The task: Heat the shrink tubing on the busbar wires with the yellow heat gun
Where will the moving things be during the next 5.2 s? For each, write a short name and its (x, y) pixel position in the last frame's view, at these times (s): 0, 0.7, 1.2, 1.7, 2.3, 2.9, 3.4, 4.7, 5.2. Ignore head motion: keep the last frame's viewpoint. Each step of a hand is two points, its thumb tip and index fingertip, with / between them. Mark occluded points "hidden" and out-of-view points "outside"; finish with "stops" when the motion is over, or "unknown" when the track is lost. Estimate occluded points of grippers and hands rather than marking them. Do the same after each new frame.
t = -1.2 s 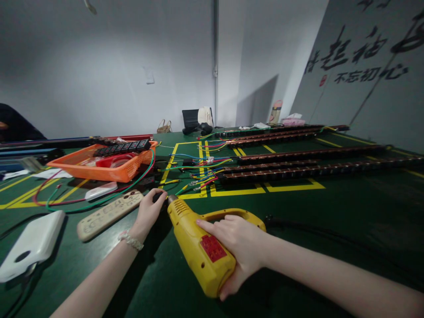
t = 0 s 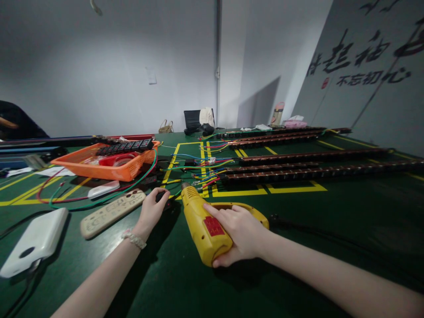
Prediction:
yellow heat gun: (209, 229) (209, 235) (208, 250) (208, 249) (208, 229) (206, 248) (205, 254) (206, 252) (207, 249)
right hand: (213, 266)/(204, 205) (215, 280)/(204, 209) (227, 305)/(199, 221) (224, 304)/(198, 219) (212, 269)/(204, 204) (220, 307)/(199, 218) (221, 316)/(197, 222) (226, 316)/(199, 222) (219, 302)/(199, 218)

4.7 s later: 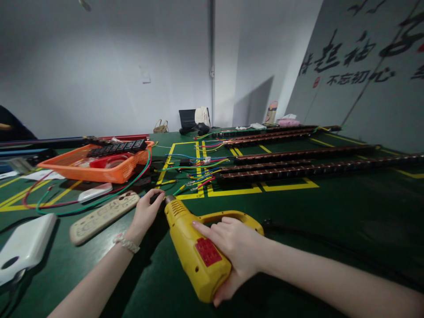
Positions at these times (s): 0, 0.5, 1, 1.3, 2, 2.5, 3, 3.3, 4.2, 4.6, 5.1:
yellow heat gun: (200, 254) (201, 250) (203, 231) (203, 231) (200, 250) (199, 248) (203, 227) (201, 234) stops
black connector with coloured wires: (156, 199) (156, 198) (156, 198) (155, 198) (156, 198) (156, 198) (160, 198) (151, 187) (153, 181) (153, 181) (161, 190)
left hand: (165, 193)/(166, 194) (165, 194)/(165, 194) (165, 193)/(165, 193) (165, 193)/(165, 194) (165, 193)/(166, 193) (165, 193)/(166, 193) (159, 196)/(162, 185) (153, 187)/(148, 181) (160, 179)/(154, 174) (158, 179)/(158, 175) (163, 191)/(161, 185)
right hand: outside/(193, 223) (213, 304)/(193, 220) (210, 275)/(199, 206) (210, 275)/(199, 206) (217, 304)/(193, 221) (214, 300)/(193, 218) (208, 268)/(200, 204) (204, 277)/(199, 209) (204, 282)/(198, 209) stops

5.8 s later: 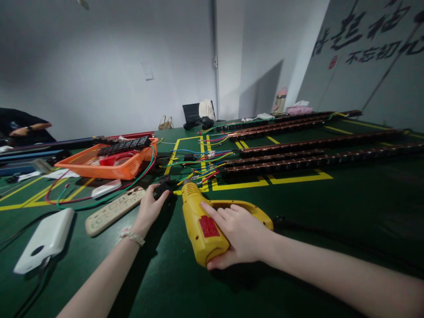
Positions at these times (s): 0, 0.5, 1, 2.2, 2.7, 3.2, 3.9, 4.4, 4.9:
yellow heat gun: (205, 227) (206, 232) (206, 224) (205, 241) (206, 240) (208, 220) (206, 239) (205, 225) (209, 223)
left hand: (169, 190)/(163, 185) (169, 192)/(166, 188) (169, 192)/(166, 188) (165, 189)/(166, 190) stops
right hand: (208, 271)/(202, 203) (222, 279)/(199, 209) (215, 266)/(200, 201) (221, 294)/(197, 215) (220, 288)/(197, 213) (216, 261)/(204, 199) (221, 287)/(198, 213) (215, 265)/(202, 203) (217, 265)/(204, 202)

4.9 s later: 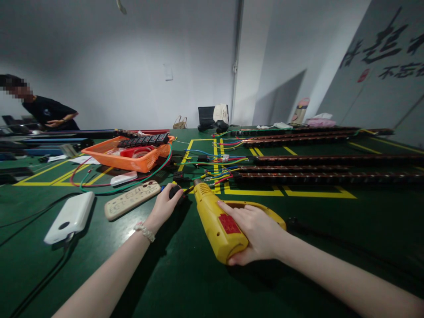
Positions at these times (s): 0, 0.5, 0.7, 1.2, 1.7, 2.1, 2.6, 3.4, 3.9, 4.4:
yellow heat gun: (222, 225) (220, 239) (219, 239) (222, 222) (220, 229) (218, 241) (218, 234) (219, 232) (219, 236) (222, 221)
right hand: (229, 268)/(218, 204) (232, 287)/(213, 213) (231, 287)/(212, 212) (226, 260)/(218, 200) (228, 274)/(216, 206) (232, 295)/(212, 213) (229, 281)/(213, 209) (228, 276)/(215, 208) (228, 282)/(213, 210) (229, 260)/(218, 200)

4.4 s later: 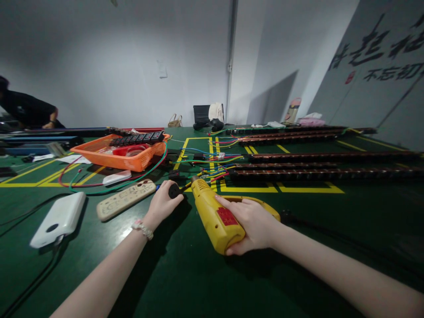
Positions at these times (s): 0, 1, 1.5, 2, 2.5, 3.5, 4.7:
yellow heat gun: (219, 218) (220, 234) (223, 223) (228, 215) (225, 225) (225, 219) (221, 229)
left hand: (181, 194)/(179, 187) (177, 186)/(180, 187) stops
right hand: (226, 256)/(215, 197) (237, 279)/(213, 209) (244, 262)/(217, 200) (243, 245)/(224, 193) (242, 263)/(220, 202) (243, 255)/(220, 197) (240, 271)/(215, 207)

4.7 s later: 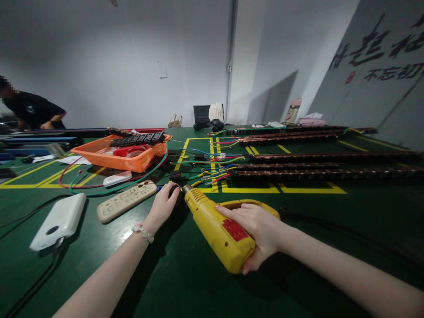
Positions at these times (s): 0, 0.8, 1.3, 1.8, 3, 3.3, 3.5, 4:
yellow heat gun: (222, 231) (226, 217) (223, 225) (221, 232) (239, 239) (257, 258) (272, 271) (283, 278)
black connector with coloured wires: (174, 190) (175, 191) (175, 190) (175, 190) (178, 176) (179, 169) (178, 163) (183, 163)
left hand: (179, 188)/(181, 188) (180, 189)/(181, 188) (179, 189)/(181, 188) (179, 189)/(181, 189) (180, 188)/(183, 180) (181, 182)/(184, 175) (179, 178)/(184, 172) (186, 176)/(192, 171)
right hand: (242, 274)/(216, 208) (242, 251)/(222, 196) (240, 265)/(217, 202) (240, 274)/(215, 208) (258, 291)/(232, 212) outside/(248, 227) outside/(259, 235) outside/(271, 247)

